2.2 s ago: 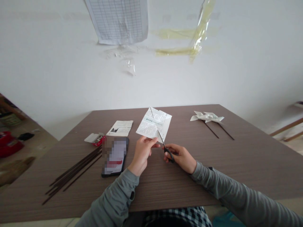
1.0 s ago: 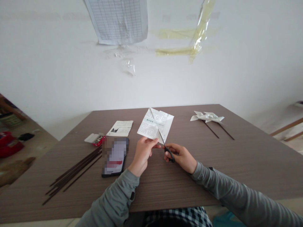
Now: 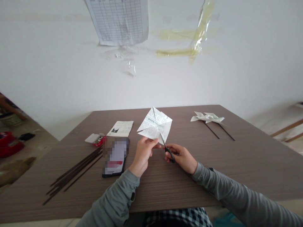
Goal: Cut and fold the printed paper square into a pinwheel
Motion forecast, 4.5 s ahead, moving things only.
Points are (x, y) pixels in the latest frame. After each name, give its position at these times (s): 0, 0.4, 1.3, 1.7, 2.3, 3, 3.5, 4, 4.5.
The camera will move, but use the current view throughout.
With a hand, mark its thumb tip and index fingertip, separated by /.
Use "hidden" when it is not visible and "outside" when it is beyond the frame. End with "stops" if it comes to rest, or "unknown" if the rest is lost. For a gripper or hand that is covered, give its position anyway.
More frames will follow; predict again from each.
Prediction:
printed paper square with diagonal cuts: (155, 125) (155, 125) (164, 134) (165, 135) (168, 132) (164, 136) (164, 131) (164, 130) (157, 125)
black-handled scissors: (166, 148) (166, 149) (180, 135) (179, 137) (182, 136) (177, 138) (177, 138) (177, 138) (174, 138)
left hand: (161, 139)/(155, 140) (158, 138)/(154, 140) (161, 139)/(157, 144) (161, 138)/(157, 143) (164, 138)/(159, 140) (158, 138)/(154, 138) (167, 144)/(163, 142) (167, 144)/(162, 145) (160, 139)/(158, 140)
right hand: (160, 154)/(162, 151) (160, 155)/(161, 152) (176, 139)/(177, 133) (175, 142)/(177, 135) (175, 139)/(179, 134) (171, 142)/(175, 137) (169, 142)/(174, 136) (169, 141)/(175, 137) (169, 142)/(170, 138)

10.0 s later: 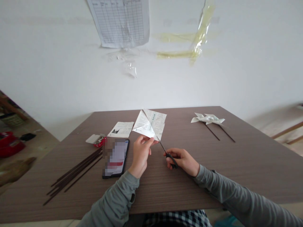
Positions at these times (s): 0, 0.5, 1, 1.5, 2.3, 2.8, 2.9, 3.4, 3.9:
printed paper square with diagonal cuts: (150, 124) (151, 125) (152, 125) (151, 125) (153, 125) (154, 126) (154, 126) (153, 126) (155, 128)
left hand: (157, 137)/(151, 140) (157, 138)/(152, 139) (157, 138)/(153, 139) (158, 138)/(153, 139) (157, 139)/(154, 139) (159, 141)/(156, 140) (159, 140)/(156, 140) (159, 140)/(156, 141) (160, 141)/(157, 143)

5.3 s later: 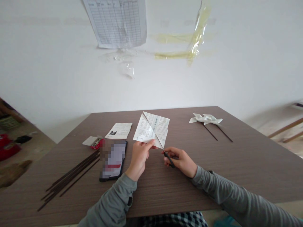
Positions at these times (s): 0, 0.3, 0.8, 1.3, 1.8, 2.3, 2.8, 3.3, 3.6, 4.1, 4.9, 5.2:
printed paper square with diagonal cuts: (152, 129) (152, 129) (152, 129) (153, 130) (153, 130) (151, 130) (159, 143) (161, 149) (160, 150) (162, 149) stops
black-handled scissors: (164, 152) (165, 152) (165, 152) (165, 152) (165, 152) (166, 153) (175, 141) (172, 146) (172, 146) (171, 140) (165, 147) (165, 147)
left hand: (156, 140)/(154, 142) (156, 140)/(154, 142) (156, 140)/(154, 142) (157, 141)/(154, 142) (157, 141)/(155, 144) (156, 140)/(153, 140) (158, 151)/(159, 146) unknown
right hand: (159, 159)/(160, 156) (159, 159)/(160, 156) (159, 159)/(160, 156) (159, 159)/(161, 155) (159, 159)/(161, 157) (160, 159)/(162, 158) (173, 146)/(171, 140) (173, 149)/(167, 144) (173, 149)/(167, 144) (173, 146)/(171, 140) (171, 150)/(166, 151) (175, 150)/(165, 147)

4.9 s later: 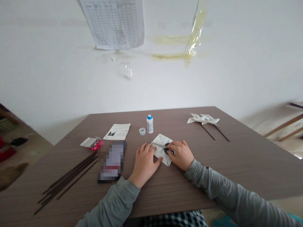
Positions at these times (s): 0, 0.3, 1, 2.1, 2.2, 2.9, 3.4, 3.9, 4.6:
black-handled scissors: (163, 147) (163, 147) (158, 148) (146, 151) (142, 149) (135, 136) (134, 135) (133, 134) (133, 132)
left hand: (158, 157)/(157, 151) (158, 157)/(157, 151) (158, 158)/(157, 149) (138, 155)/(143, 160) (134, 153)/(139, 158) (127, 139)/(131, 143) (128, 138)/(130, 141) (142, 133)/(141, 131) (147, 142)/(151, 137)
right hand: (169, 150)/(164, 151) (173, 150)/(164, 147) (168, 150)/(165, 151) (165, 155)/(161, 151) (165, 155)/(161, 151) (165, 155)/(160, 151) (165, 155)/(160, 151) (165, 156)/(160, 151) (162, 154)/(159, 155)

